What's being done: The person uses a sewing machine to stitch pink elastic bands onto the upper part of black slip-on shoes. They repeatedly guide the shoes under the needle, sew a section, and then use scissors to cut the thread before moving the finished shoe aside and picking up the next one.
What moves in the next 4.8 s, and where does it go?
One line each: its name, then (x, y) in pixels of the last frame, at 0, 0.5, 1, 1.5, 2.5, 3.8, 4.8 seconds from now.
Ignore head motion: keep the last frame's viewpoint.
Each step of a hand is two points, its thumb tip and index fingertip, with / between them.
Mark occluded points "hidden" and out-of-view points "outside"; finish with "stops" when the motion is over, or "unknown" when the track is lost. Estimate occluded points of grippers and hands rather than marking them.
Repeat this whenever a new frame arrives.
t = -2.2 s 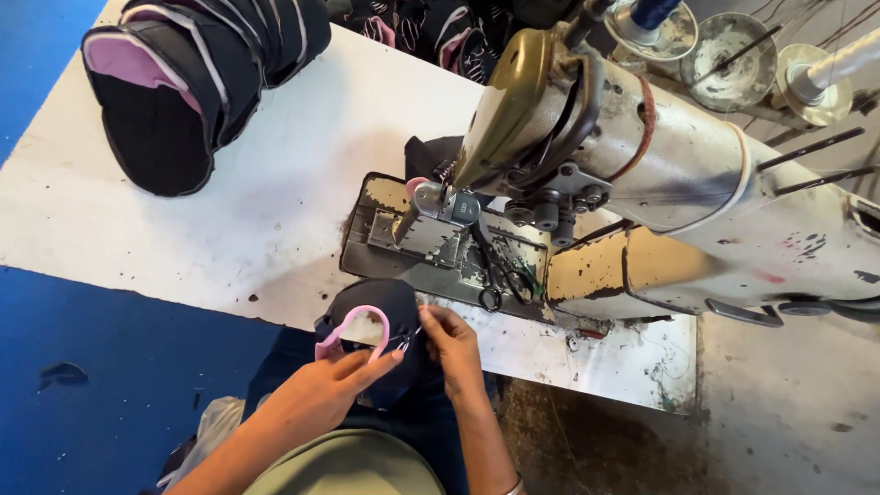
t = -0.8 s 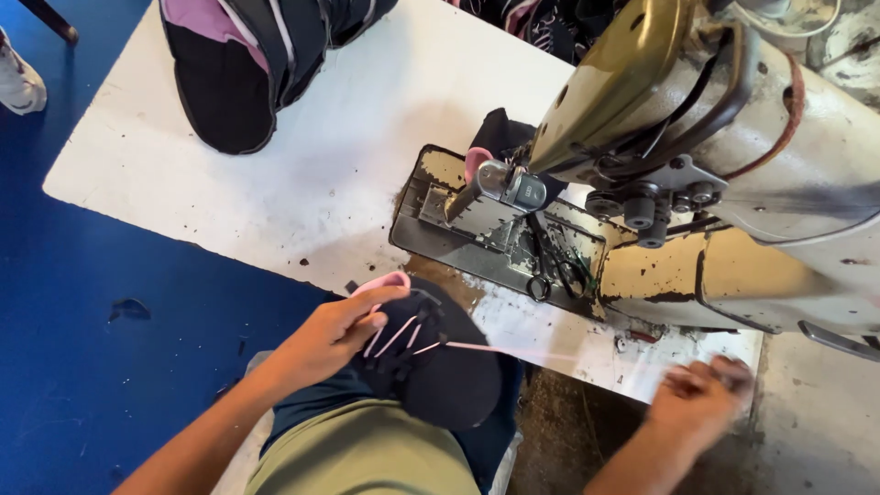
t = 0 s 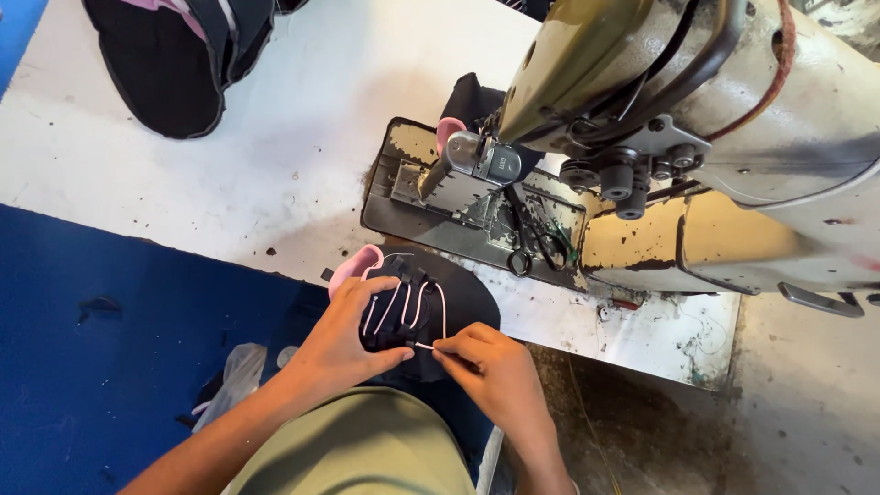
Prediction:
black shoe upper with pink laces: (419, 311) (428, 315) (426, 331) (422, 330) (413, 330) (459, 343) (429, 320)
left hand: (407, 358)/(395, 282) (393, 324)/(389, 281) (395, 339)/(403, 291) (386, 349)/(397, 281) (423, 351)/(430, 339) (421, 367)/(425, 359) (407, 379)/(414, 309)
right hand: (440, 359)/(439, 345) (407, 364)/(409, 337) (564, 288)/(558, 286) (466, 315)/(462, 307) (451, 345)/(460, 327) (448, 310)/(449, 303) (432, 363)/(436, 353)

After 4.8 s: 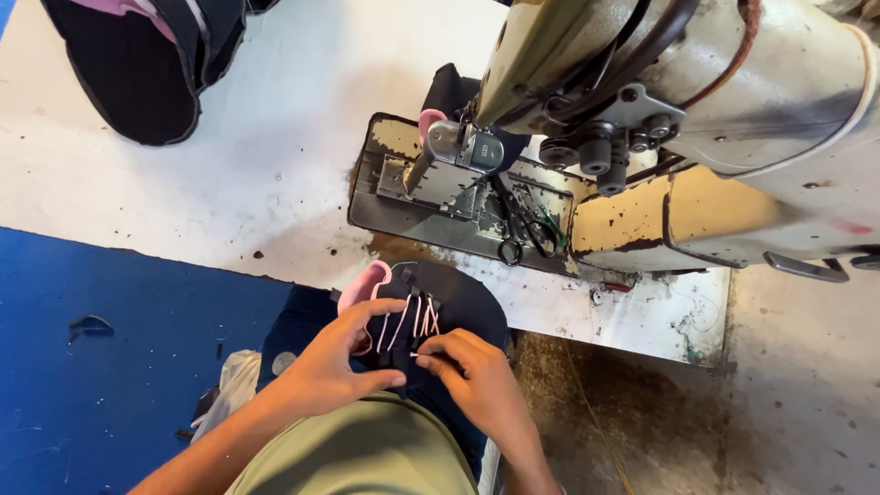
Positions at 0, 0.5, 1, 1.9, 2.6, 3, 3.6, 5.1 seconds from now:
black shoe upper with pink laces: (419, 319) (426, 315) (427, 315) (438, 324) (424, 302) (418, 304) (417, 316) (429, 405)
left hand: (400, 379)/(404, 308) (396, 363)/(401, 312) (401, 372)/(404, 312) (400, 355)/(410, 281) (411, 310)/(417, 283) (405, 309)/(413, 286) (410, 312)/(403, 298) (414, 359)/(414, 319)
right hand: (424, 361)/(428, 351) (419, 368)/(421, 358) (417, 370)/(418, 358) (568, 266)/(559, 264) (439, 304)/(443, 293) (430, 314)/(435, 300) (445, 303)/(446, 292) (437, 359)/(432, 306)

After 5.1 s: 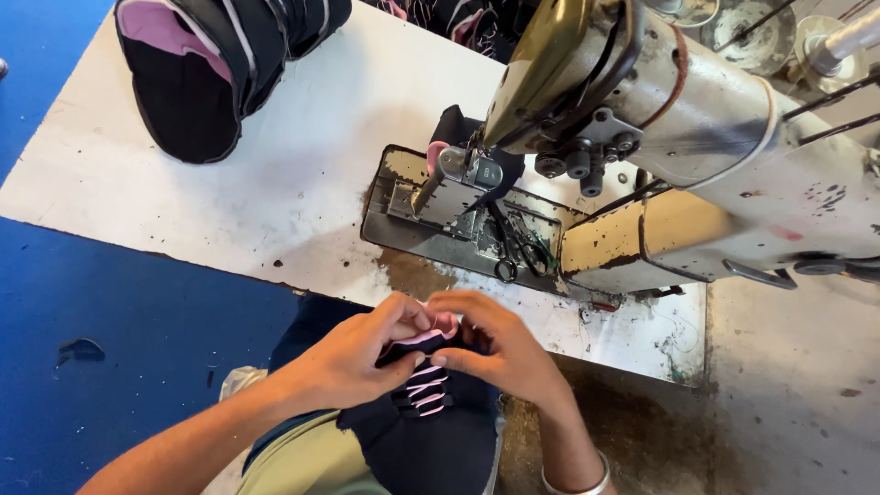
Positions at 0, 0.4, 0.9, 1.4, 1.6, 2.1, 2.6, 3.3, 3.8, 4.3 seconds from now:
black shoe upper with pink laces: (429, 399) (441, 343) (447, 244) (446, 249) (446, 253) (445, 248) (448, 230) (448, 230) (446, 226) (442, 222)
metal sewing machine lever: (760, 275) (760, 275) (760, 275) (760, 275) (760, 275) (760, 275) (708, 311) (709, 310) (718, 316) (741, 302)
left hand: (416, 358)/(417, 321) (425, 304)/(426, 267) (449, 187)/(441, 158) (449, 183)/(449, 170) (451, 183)/(452, 170) (452, 178)/(453, 173) (447, 180)/(447, 175) (445, 178)/(447, 173) (449, 171)/(452, 167) (439, 163)/(442, 162)
right hand: (437, 357)/(433, 311) (453, 302)/(465, 294) (468, 204)/(484, 202) (481, 213)/(508, 188) (484, 225)/(513, 192) (500, 231)/(504, 216) (634, 283)/(675, 291) (637, 276)/(676, 284) (653, 275)/(687, 288) (642, 271)/(657, 278)

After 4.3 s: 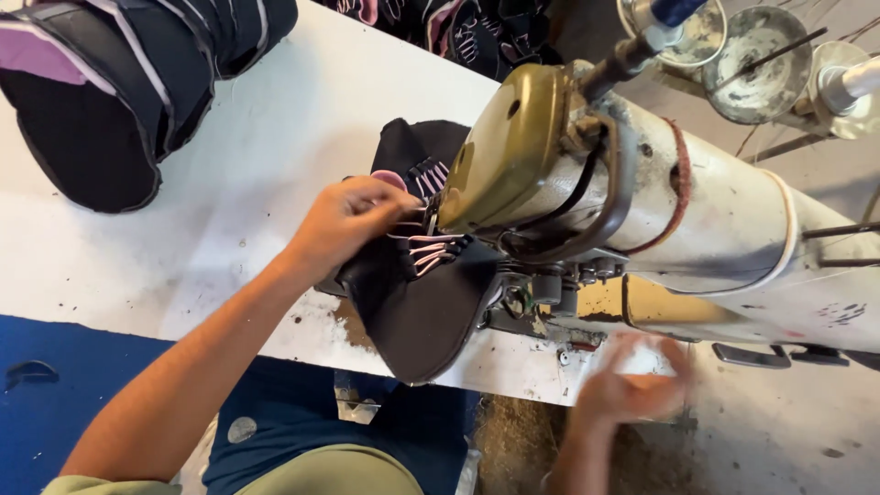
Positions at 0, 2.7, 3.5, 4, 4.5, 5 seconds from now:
black shoe upper with pink laces: (415, 282) (433, 216) stops
black shoe upper with pink laces: (80, 127) (80, 127) (89, 130) (95, 140) (102, 150) (108, 160)
stack of black shoe uppers: (137, 80) (137, 80) (170, 58) (185, 81) (208, 117) (107, 132)
left hand: (410, 214)/(415, 209) (501, 263)/(488, 257) (291, 72)/outside unknown
right hand: (643, 334)/(660, 344) outside outside outside (602, 363)/(601, 368) (394, 410)/(409, 411)

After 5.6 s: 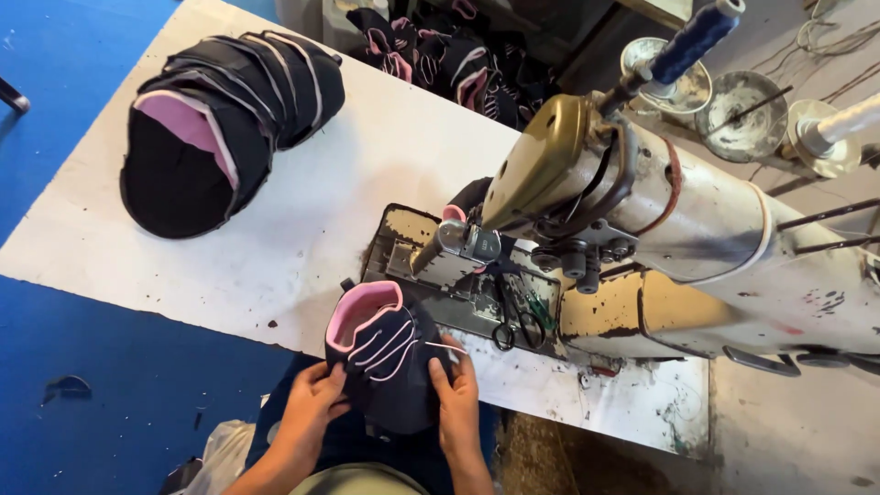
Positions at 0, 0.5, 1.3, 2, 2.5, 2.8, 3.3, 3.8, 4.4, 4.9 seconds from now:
black shoe upper with pink laces: (385, 355) (388, 348) (387, 379) (403, 392) (360, 389) (395, 370) (391, 365) (398, 360) (398, 382) (377, 370)
left hand: (340, 369)/(336, 362) (369, 353)/(366, 299) (357, 394)/(386, 356) (381, 410)/(396, 372) (326, 422)/(351, 339) (385, 415)/(396, 353) (389, 406)/(383, 347) (374, 385)/(379, 337) (373, 417)/(377, 348) (378, 380)/(373, 368)
right hand: (434, 361)/(440, 339) (444, 351)/(435, 341) (445, 385)/(451, 382) (459, 361)/(443, 351) (655, 363)/(644, 364) (435, 399)/(434, 395) (415, 403)/(420, 392) (398, 407)/(401, 387) (543, 346)/(527, 354) (423, 376)/(427, 368)

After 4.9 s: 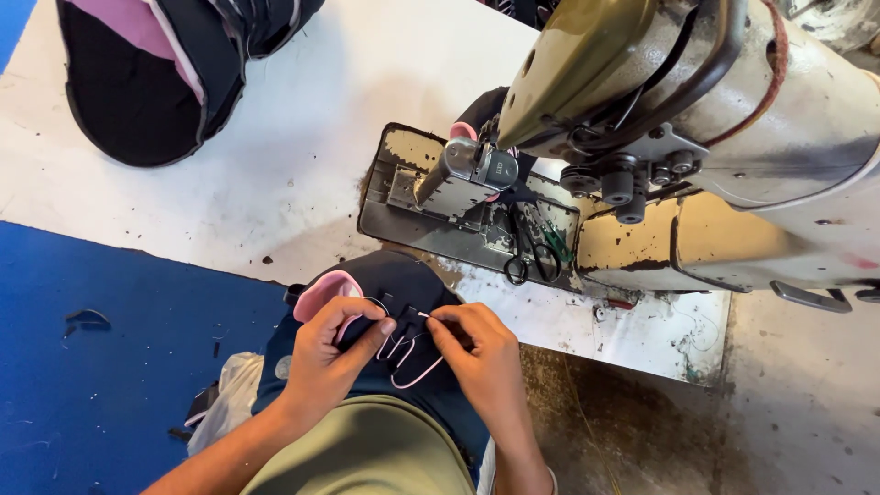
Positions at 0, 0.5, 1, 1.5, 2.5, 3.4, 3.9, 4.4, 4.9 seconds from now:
black shoe upper with pink laces: (385, 316) (389, 320) (376, 323) (400, 313) (411, 316) (418, 313) (404, 332) (404, 350) (417, 358)
left hand: (386, 330)/(379, 318) (394, 338)/(392, 317) (350, 349)/(356, 293) (385, 330)/(390, 308) (385, 347)/(393, 302) (398, 328)/(394, 297) (401, 338)/(411, 304) (399, 335)/(400, 326) (394, 351)/(389, 298)
right hand: (435, 325)/(438, 316) (423, 332)/(431, 301) (665, 279)/(648, 278) (412, 361)/(411, 345) (407, 368)/(401, 347) (438, 323)/(436, 313) (423, 331)/(427, 319) (410, 346)/(427, 318) (505, 302)/(501, 298)

